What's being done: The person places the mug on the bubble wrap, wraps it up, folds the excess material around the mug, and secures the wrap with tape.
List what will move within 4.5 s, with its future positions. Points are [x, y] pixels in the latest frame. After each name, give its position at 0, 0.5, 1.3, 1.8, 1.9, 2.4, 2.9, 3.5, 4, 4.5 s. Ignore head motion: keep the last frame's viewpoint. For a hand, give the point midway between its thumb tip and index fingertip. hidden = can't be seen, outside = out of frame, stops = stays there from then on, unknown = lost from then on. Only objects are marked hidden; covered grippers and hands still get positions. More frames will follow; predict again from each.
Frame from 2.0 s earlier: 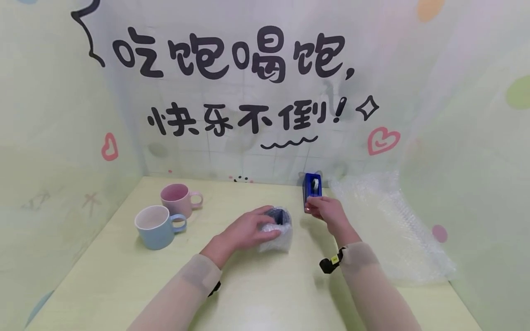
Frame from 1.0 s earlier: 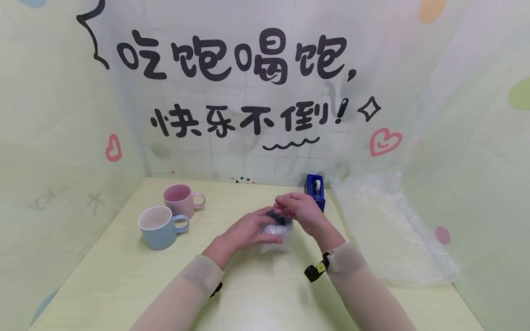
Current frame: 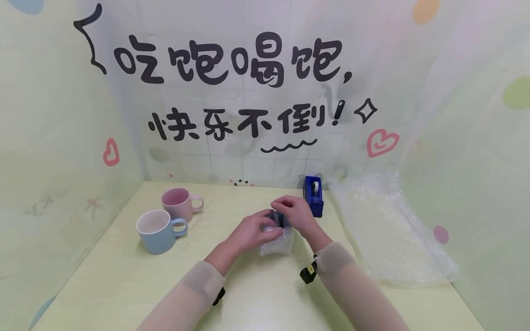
dark mug covered in bubble wrap: [277, 234] [277, 234] [278, 234] [278, 235] [278, 235] [276, 234] [274, 231] [276, 231] [278, 221] [280, 198]
left hand: [272, 231] [271, 231] [274, 229] [275, 231] [275, 231] [263, 210] [258, 211] [253, 221] [255, 213] [260, 195]
right hand: [265, 204] [267, 206] [265, 212] [265, 212] [265, 212] [277, 205] [265, 239] [281, 237] [285, 223] [285, 198]

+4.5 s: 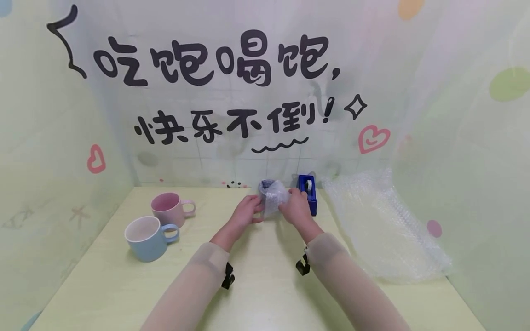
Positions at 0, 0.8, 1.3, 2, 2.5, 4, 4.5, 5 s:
dark mug covered in bubble wrap: [272, 199] [274, 187] stops
clear bubble wrap sheet: [383, 228] [383, 228] [383, 228] [383, 228] [385, 227] [264, 271] [263, 263] [260, 261]
left hand: [252, 196] [254, 183] [263, 208] [237, 242] [233, 240] [215, 271] [214, 268] [174, 220]
right hand: [278, 198] [275, 192] [291, 192] [346, 238] [356, 216] [293, 264] stops

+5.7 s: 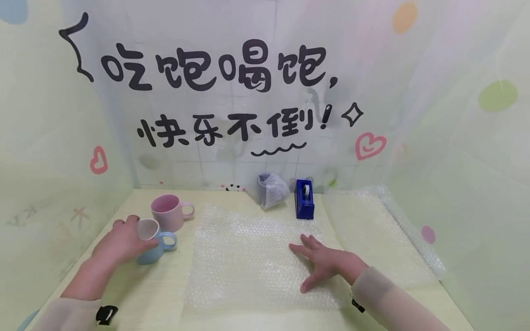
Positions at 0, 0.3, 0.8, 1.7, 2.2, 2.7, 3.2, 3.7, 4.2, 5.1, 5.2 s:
light blue mug: [147, 242] [147, 241] [159, 234] [267, 242] stops
left hand: [139, 232] [139, 232] [154, 227] [261, 234] [263, 229] [266, 228] [262, 233] stops

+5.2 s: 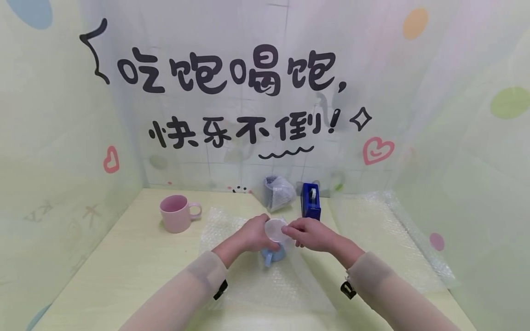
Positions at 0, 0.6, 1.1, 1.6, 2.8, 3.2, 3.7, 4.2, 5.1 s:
clear bubble wrap sheet: [265, 266] [263, 266] [259, 267] [256, 266] [270, 274] [274, 277] stops
left hand: [268, 237] [268, 237] [261, 228] [210, 208] [268, 224] [255, 237] [259, 238] stops

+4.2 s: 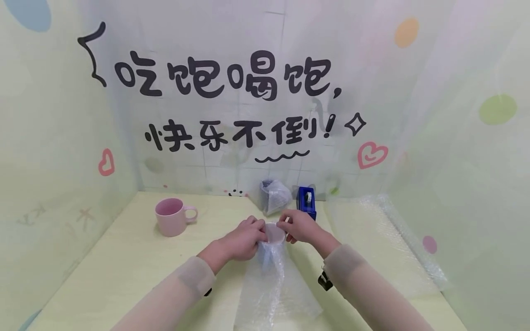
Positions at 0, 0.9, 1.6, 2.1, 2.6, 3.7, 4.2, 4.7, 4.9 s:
clear bubble wrap sheet: [274, 279] [274, 279] [277, 276] [279, 276] [280, 270] [270, 258] [272, 260] [275, 255] [276, 253]
right hand: [271, 227] [271, 230] [268, 230] [265, 226] [267, 313] [262, 240] [262, 236] [273, 226] [281, 240]

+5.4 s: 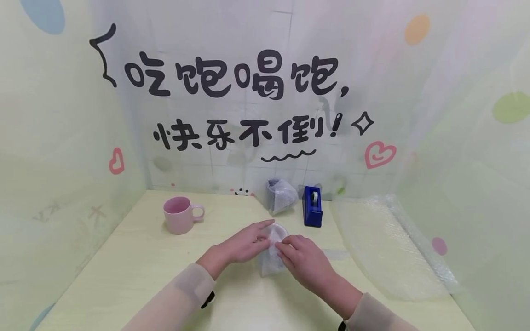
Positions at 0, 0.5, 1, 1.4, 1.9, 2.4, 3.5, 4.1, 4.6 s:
clear bubble wrap sheet: [277, 255] [276, 257] [275, 258] [275, 257] [277, 260] [285, 256] [283, 266] [281, 265] [279, 260]
left hand: [261, 242] [268, 232] [267, 244] [265, 245] [271, 248] [272, 242] stops
right hand: [270, 249] [268, 239] [265, 241] [270, 249] [268, 246] [280, 239] [274, 245] [285, 250] [286, 265]

